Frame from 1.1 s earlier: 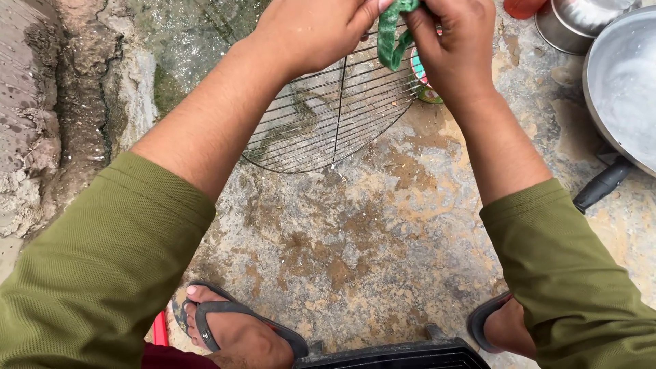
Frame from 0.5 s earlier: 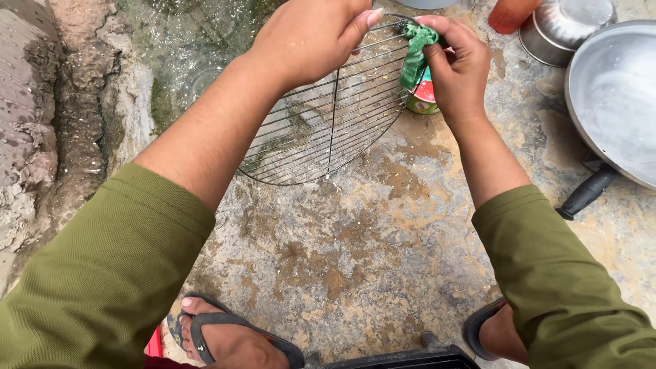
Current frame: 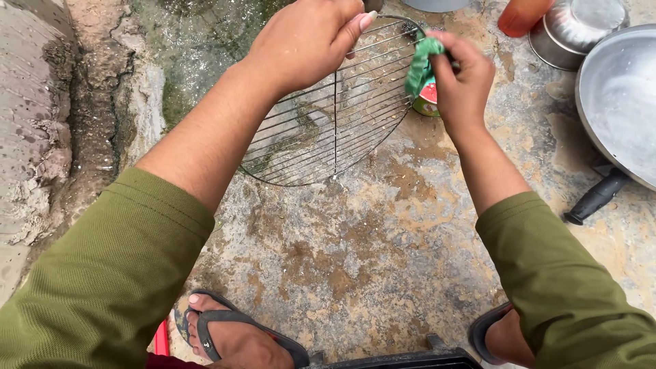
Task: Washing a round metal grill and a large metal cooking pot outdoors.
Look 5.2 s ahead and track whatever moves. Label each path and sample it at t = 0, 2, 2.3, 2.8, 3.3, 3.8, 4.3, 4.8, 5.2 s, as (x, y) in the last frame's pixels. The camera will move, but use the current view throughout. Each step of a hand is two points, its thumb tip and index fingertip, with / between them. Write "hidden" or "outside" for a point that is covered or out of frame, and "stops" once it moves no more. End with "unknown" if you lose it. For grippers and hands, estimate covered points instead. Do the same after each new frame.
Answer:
round wire grill: (332, 100) (387, 77) (383, 73) (449, 66) (592, 93) (641, 87) stops
green scrubbing cloth: (422, 64) (411, 3) hidden outside outside outside outside outside outside
left hand: (368, 20)/(350, 36) (367, 20)/(363, 52) (372, 34)/(361, 52) outside/(472, 23) (608, 70)/outside (526, 48)/(507, 45) (453, 9)/(450, 23) outside outside
right hand: (433, 51)/(428, 34) outside/(460, 1) outside unknown

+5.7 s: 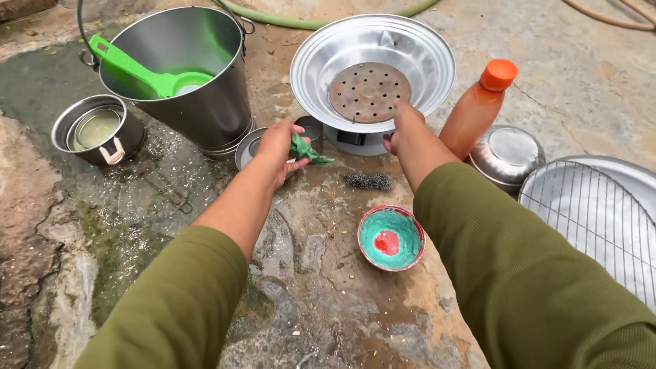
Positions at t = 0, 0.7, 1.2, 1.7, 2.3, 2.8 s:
green scrubbing cloth: (305, 150) (356, 196) outside stops
large metal pot with black handles: (371, 82) (380, 77) (389, 70) (274, 84) (120, 300) (127, 299)
left hand: (297, 128)/(303, 131) (370, 192)/(371, 196) (353, 166)/(348, 172) (157, 121)/(177, 148) (28, 296)/(20, 303) (52, 324)/(60, 317)
right hand: (397, 103)/(405, 115) (402, 109)/(394, 115) (415, 83)/(406, 82) (349, 93)/(340, 97) (238, 253)/(242, 257) (219, 283)/(220, 279)

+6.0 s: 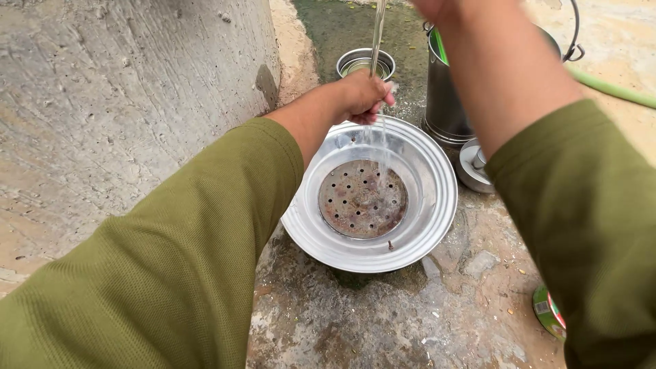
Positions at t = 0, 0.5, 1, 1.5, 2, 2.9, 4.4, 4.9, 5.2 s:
large metal pot with black handles: (367, 195) (367, 195) (355, 191) (369, 191) (353, 176) (367, 182) (373, 158) (411, 171) (418, 176)
left hand: (392, 89)/(390, 105) (361, 139)/(357, 141) (281, 176)/(269, 167) (291, 161)/(286, 169) (305, 110)/(305, 104) (351, 110)/(341, 112) (353, 115)/(350, 100) (425, 126)/(410, 118) (414, 87)/(395, 86)
right hand: outside (351, 114)/(347, 121) (325, 197)/(338, 170) (355, 199)/(356, 172) (343, 198)/(335, 199) (383, 203)/(380, 205) (420, 109)/(415, 116) (466, 125)/(465, 134) (471, 130)/(472, 140)

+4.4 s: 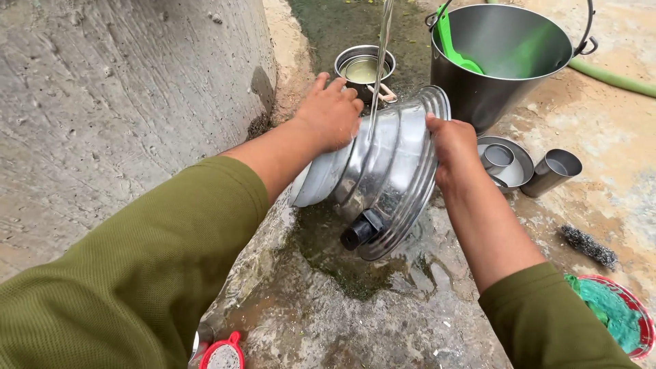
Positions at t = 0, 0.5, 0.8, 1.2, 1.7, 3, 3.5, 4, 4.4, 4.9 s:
large metal pot with black handles: (379, 169) (421, 181) (428, 183) (418, 177) (382, 166) (341, 184) (358, 208) (425, 290) (433, 300) (428, 258)
left hand: (358, 123)/(354, 107) (437, 135)/(419, 125) (423, 92)/(401, 89) (399, 119)/(399, 111) (342, 138)/(345, 129) unknown
right hand: (429, 114)/(423, 121) (480, 130)/(478, 138) (485, 135)/(486, 145) (469, 122)/(468, 130) (416, 103)/(417, 110) (338, 110)/(353, 123) (357, 154)/(375, 163) (437, 253)/(436, 239) (480, 254)/(475, 238) (575, 238)/(584, 239)

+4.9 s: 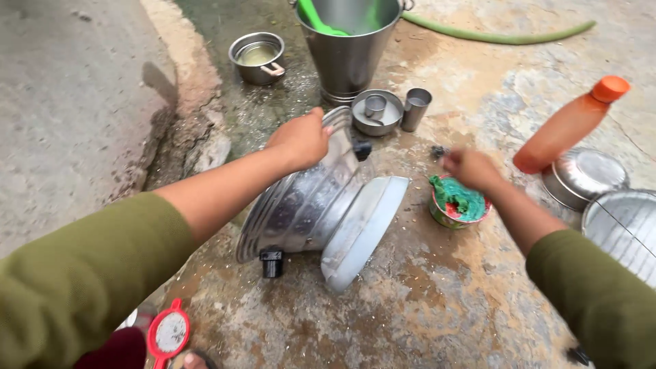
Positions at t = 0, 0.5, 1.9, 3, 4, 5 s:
green scrubbing cloth: (449, 196) (442, 195) (456, 201) (374, 95) (348, 126) (361, 150)
large metal pot with black handles: (318, 205) (324, 192) (337, 189) (331, 191) (325, 191) (332, 184)
left hand: (330, 126)/(318, 121) (338, 118)/(326, 112) (343, 119)/(332, 113) (338, 86)/(333, 109) (330, 75)/(336, 107) (346, 86)/(335, 115)
right hand: (435, 164)/(443, 164) (448, 213)/(450, 207) (449, 213)/(453, 214) (354, 115)/(356, 107) (327, 159)/(326, 139) (317, 173)/(353, 160)

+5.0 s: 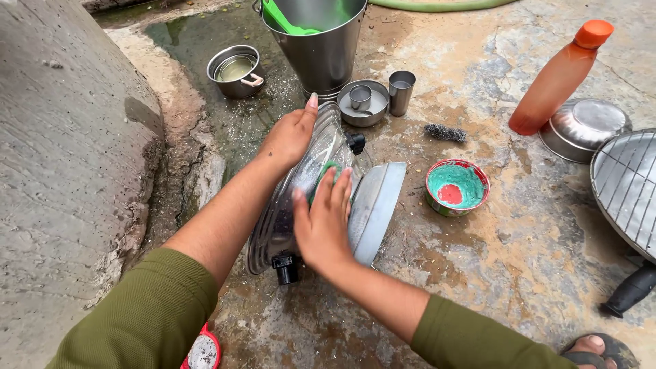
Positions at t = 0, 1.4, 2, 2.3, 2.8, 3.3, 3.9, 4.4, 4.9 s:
green scrubbing cloth: (328, 172) (293, 171) (289, 177) (253, 262) (275, 194) (252, 263) (272, 260) (304, 207) (317, 212)
left hand: (314, 97)/(311, 126) (305, 84)/(311, 119) (313, 102)/(318, 125) (317, 102)/(326, 124) (319, 101)/(325, 124) (317, 100)/(324, 122) (321, 99)/(325, 120) (318, 101)/(322, 122) (317, 101)/(320, 121)
right hand: (300, 191)/(336, 169) (312, 195)/(303, 160) (295, 193)/(291, 182) (270, 270)/(256, 261) (275, 211)/(275, 202) (263, 266)/(260, 263) (283, 266)/(280, 264) (311, 219)/(310, 215) (333, 213)/(329, 212)

